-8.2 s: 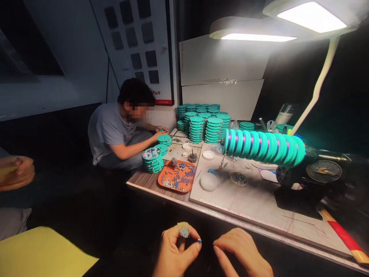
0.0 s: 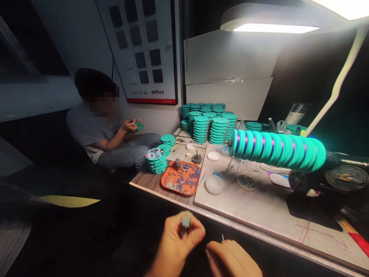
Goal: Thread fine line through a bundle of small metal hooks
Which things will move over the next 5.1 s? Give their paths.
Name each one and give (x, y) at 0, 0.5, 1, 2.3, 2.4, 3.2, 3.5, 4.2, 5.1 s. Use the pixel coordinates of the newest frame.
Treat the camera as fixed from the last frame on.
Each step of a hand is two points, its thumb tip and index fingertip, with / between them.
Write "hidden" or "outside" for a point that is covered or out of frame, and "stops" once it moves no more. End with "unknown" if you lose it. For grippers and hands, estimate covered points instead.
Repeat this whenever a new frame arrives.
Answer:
spiky grey cluster of small metal parts: (178, 164) (180, 161) (197, 218) (193, 229) (195, 230) (186, 229) (187, 230) (188, 236) (186, 185)
thin blue threading needle: hidden hidden hidden (224, 223) (222, 221) (233, 233) (224, 231) (228, 231) hidden
left hand: (198, 216)/(196, 222) (182, 161)/(179, 159) (206, 226)/(207, 228) (210, 233)/(204, 238) (211, 234)/(206, 240) (205, 229)/(201, 240) (206, 233)/(202, 244) (200, 241)/(193, 242) (171, 187)/(172, 184)

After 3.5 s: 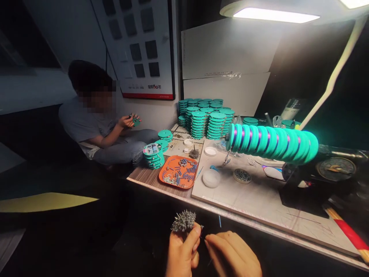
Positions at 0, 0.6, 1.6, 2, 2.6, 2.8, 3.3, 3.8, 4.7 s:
spiky grey cluster of small metal parts: (184, 222) (185, 227) (183, 179) (186, 174) stops
thin blue threading needle: (220, 222) (223, 221) hidden hidden (235, 221) (226, 220) (224, 220) (231, 220) (229, 220)
small silver bundle of hooks: hidden hidden hidden hidden (205, 199) (202, 224) (203, 228) (203, 230) (206, 234)
left hand: (202, 223)/(198, 235) (197, 232)/(190, 233) (168, 181)/(169, 178) (188, 157)/(186, 156) (206, 196)/(204, 198) (204, 225)/(201, 232) (203, 227)/(203, 232) (203, 228)/(203, 235) (204, 234)/(200, 239)
right hand: (209, 243)/(207, 242) (215, 236)/(211, 238) unknown

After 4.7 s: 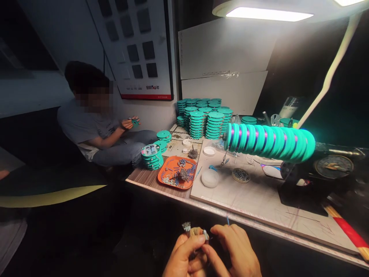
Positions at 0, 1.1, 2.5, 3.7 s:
spiky grey cluster of small metal parts: (193, 154) (193, 154) (191, 197) hidden
thin blue threading needle: (228, 221) (207, 235) (219, 216) (221, 217)
small silver bundle of hooks: (205, 235) (213, 234) hidden hidden
left hand: (202, 235)/(199, 240) (195, 223)/(191, 233) (199, 204)/(200, 207) unknown
right hand: (209, 244)/(211, 236) (219, 233)/(216, 235) (217, 240)/(216, 243) (213, 228)/(211, 236)

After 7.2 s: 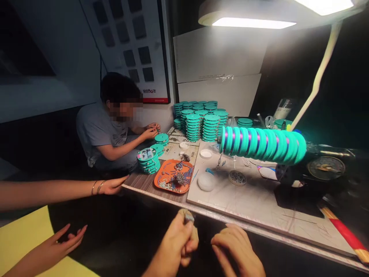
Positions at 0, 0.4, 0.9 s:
left hand: (195, 219)/(194, 227) (198, 235)/(195, 244) unknown
right hand: (214, 246)/(212, 250) (210, 250)/(206, 253) (209, 252)/(204, 253)

